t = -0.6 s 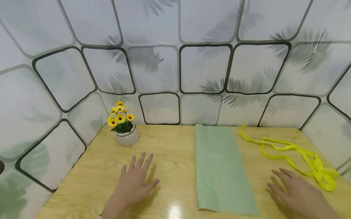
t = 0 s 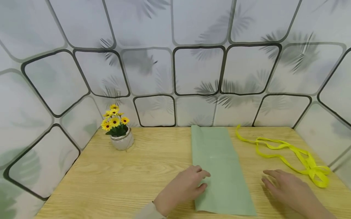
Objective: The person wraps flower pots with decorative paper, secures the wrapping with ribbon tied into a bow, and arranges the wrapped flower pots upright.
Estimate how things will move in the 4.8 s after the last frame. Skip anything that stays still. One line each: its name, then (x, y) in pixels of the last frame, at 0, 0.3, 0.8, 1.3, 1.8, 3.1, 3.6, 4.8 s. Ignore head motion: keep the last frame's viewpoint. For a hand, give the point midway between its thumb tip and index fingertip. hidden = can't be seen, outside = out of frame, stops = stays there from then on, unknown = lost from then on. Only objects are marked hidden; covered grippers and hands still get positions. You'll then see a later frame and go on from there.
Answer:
green and peach wrapping paper: (218, 166) (218, 166) (218, 166) (217, 164) (217, 163) (216, 162) (214, 165) (209, 163)
left hand: (207, 180) (220, 186) (235, 196) (234, 200) (234, 182) (209, 172) (202, 167) (189, 167)
right hand: (261, 175) (261, 176) (259, 176) (259, 176) (252, 182) (233, 199) (232, 196) (237, 198)

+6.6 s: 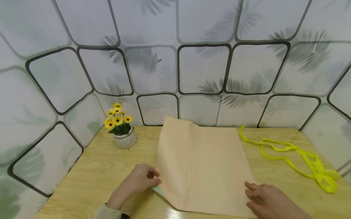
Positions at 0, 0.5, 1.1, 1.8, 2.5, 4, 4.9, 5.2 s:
white pot of yellow flowers: (122, 130) (122, 130) (122, 130) (122, 130) (121, 128) (124, 127) (150, 133) (161, 137)
left hand: (160, 179) (157, 186) (160, 189) (145, 150) (121, 131) (124, 128) (149, 135) (160, 139)

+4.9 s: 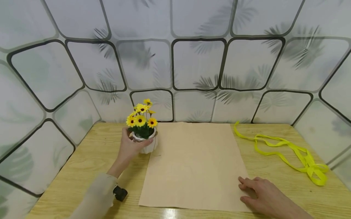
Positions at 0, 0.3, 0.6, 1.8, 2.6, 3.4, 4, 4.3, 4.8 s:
white pot of yellow flowers: (144, 130) (155, 134) (166, 137) (194, 138) (197, 138) (194, 140) stops
left hand: (143, 132) (155, 136) (165, 138) (192, 140) (196, 140) (186, 150) (185, 152) (184, 149) (184, 149)
right hand: (239, 190) (238, 189) (239, 190) (239, 188) (239, 189) (230, 176) (209, 146) (198, 144) (193, 145)

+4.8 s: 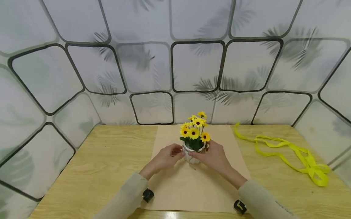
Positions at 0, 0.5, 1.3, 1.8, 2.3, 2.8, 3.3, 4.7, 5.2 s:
white pot of yellow flowers: (194, 142) (195, 142) (200, 140) (204, 139) (206, 139) (209, 139) (212, 139) (224, 143) (225, 143)
left hand: (184, 151) (184, 151) (185, 146) (190, 146) (192, 145) (193, 144) (195, 141) (207, 140) (208, 139)
right hand: (194, 147) (193, 148) (201, 148) (205, 142) (208, 143) (210, 143) (214, 144) (224, 146) (223, 151)

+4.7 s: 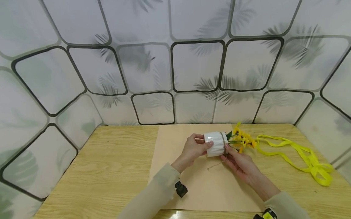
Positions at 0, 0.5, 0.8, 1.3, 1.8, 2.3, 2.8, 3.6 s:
white pot of yellow flowers: (225, 143) (226, 143) (226, 144) (226, 144) (221, 145) (218, 146) stops
left hand: (208, 140) (209, 138) (210, 139) (210, 140) (210, 141) (210, 141) (189, 143) (157, 147)
right hand: (225, 145) (224, 150) (227, 154) (231, 150) (223, 145) (217, 145) stops

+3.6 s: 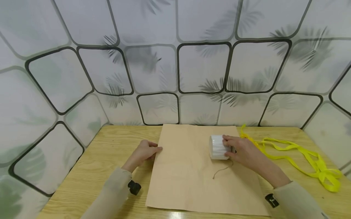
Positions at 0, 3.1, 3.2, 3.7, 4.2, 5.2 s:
green and peach wrapping paper: (202, 165) hidden (202, 168) (209, 157) (211, 156) (217, 158)
white pot of yellow flowers: (222, 147) (206, 146) (206, 146) hidden hidden hidden
right hand: (223, 148) (206, 147) (206, 147) unknown

